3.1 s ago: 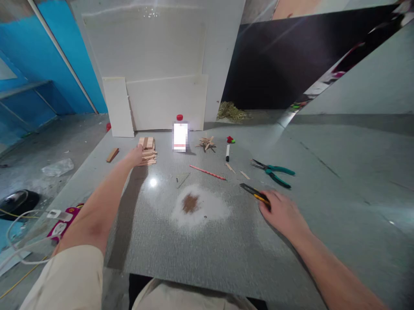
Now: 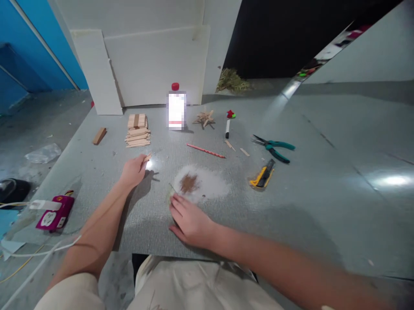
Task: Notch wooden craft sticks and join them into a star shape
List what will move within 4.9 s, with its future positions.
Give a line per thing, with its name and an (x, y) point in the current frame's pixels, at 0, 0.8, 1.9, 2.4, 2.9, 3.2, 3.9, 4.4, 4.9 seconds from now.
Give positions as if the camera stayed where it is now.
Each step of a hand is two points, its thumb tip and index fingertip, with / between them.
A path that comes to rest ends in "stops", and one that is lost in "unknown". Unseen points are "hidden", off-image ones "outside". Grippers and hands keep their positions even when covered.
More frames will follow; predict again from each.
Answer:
clear triangular ruler: (172, 195) hidden (208, 161) (211, 153) stops
wooden craft stick: (147, 159) (143, 155) (182, 175) (201, 169) (200, 175) (201, 175) (209, 176) (217, 181) (214, 170)
left hand: (150, 164)/(147, 161) (142, 159)/(144, 159) (173, 176)/(179, 170) (191, 170)/(196, 163) (193, 171)/(198, 167) (194, 171)/(197, 162) (206, 186)/(205, 182) (211, 193)/(212, 181) (207, 189)/(214, 179)
right hand: (170, 226)/(167, 208) (246, 195)/(246, 203) (212, 170)/(209, 170) (210, 171)/(205, 167) (205, 175)/(200, 171) (207, 178)/(205, 181) (216, 176)/(217, 180) (222, 156)/(217, 156) (228, 152)/(222, 154)

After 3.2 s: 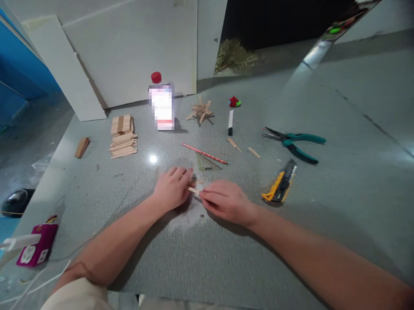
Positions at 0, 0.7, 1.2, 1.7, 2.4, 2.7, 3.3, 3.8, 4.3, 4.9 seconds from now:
red pencil: (205, 154) (205, 154) (205, 154) (209, 151) (265, 127) (286, 119) (239, 156) (230, 197) stops
clear triangular ruler: (206, 163) (206, 163) (206, 163) (206, 163) (210, 165) (214, 169) (216, 221) (205, 203) (204, 190) (201, 190)
wooden craft stick: (195, 191) (206, 191) (215, 198) (212, 184) (210, 192) (209, 195) (209, 195) (205, 195) (203, 190) (203, 195)
left hand: (188, 184)/(191, 172) (202, 204)/(201, 197) (208, 214)/(210, 197) (204, 209)/(213, 195) (208, 176)/(208, 165) (206, 174)/(207, 164) (200, 219)/(206, 210) (196, 203)/(203, 200) (198, 204)/(204, 201) (205, 210)/(199, 205)
right hand: (203, 197)/(200, 199) (213, 191)/(216, 195) (221, 162)/(215, 162) (228, 157)/(222, 159) (258, 136)/(252, 134) (255, 130)/(258, 124) (235, 150)/(238, 140) (212, 193)/(217, 189) (206, 198)/(204, 182) (210, 188)/(203, 180)

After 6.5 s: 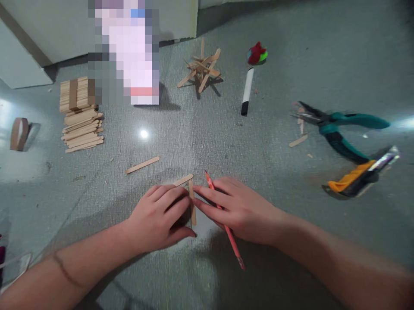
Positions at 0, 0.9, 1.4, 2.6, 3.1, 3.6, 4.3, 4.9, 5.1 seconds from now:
clear triangular ruler: (184, 207) (181, 207) (178, 214) (187, 202) (185, 204) (185, 204) (189, 209) stops
left hand: (199, 236)/(192, 202) (162, 228)/(172, 206) (158, 222)/(164, 214) (186, 214)/(183, 207) (188, 221)/(184, 207) (186, 217)/(177, 207) (190, 223)/(185, 212) (194, 231)/(193, 201) (193, 229)/(193, 202)

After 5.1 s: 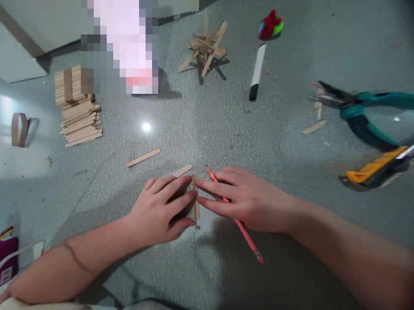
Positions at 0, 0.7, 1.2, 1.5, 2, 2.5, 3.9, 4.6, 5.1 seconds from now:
red pencil: (235, 216) (236, 217) (237, 218) (238, 219) (239, 222) (238, 221) (239, 222) (257, 225) (274, 223)
right hand: (214, 201)/(200, 200) (214, 202)/(199, 200) (215, 202)/(201, 200) (215, 202)/(201, 201) (218, 201)/(202, 201) (218, 201)/(202, 201) (217, 201)/(201, 200) (223, 202)/(204, 200) (223, 205)/(228, 212)

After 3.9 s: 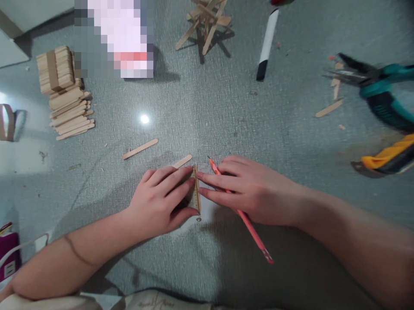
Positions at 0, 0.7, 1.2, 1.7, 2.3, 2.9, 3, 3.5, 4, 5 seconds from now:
red pencil: (241, 213) (262, 217) (284, 215) (274, 214) (272, 220) stops
right hand: (218, 192)/(202, 192) (225, 193)/(205, 191) (225, 196)/(231, 204) (217, 193)/(230, 203) (215, 193)/(223, 201) (218, 193)/(228, 204) (219, 194)/(230, 204) (220, 194)/(232, 204) (217, 193)/(228, 204) (217, 192)/(230, 203)

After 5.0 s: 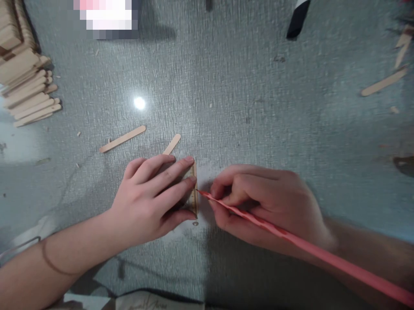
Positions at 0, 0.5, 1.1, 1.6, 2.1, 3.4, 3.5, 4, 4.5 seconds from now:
red pencil: (298, 242) (297, 241) (296, 241) (297, 231) (294, 235) (293, 234) (292, 234) (292, 232) (293, 229)
right hand: (218, 196)/(235, 213) (217, 196)/(231, 213) (217, 196)/(233, 212) (219, 194)/(227, 207) (218, 195)/(230, 212) stops

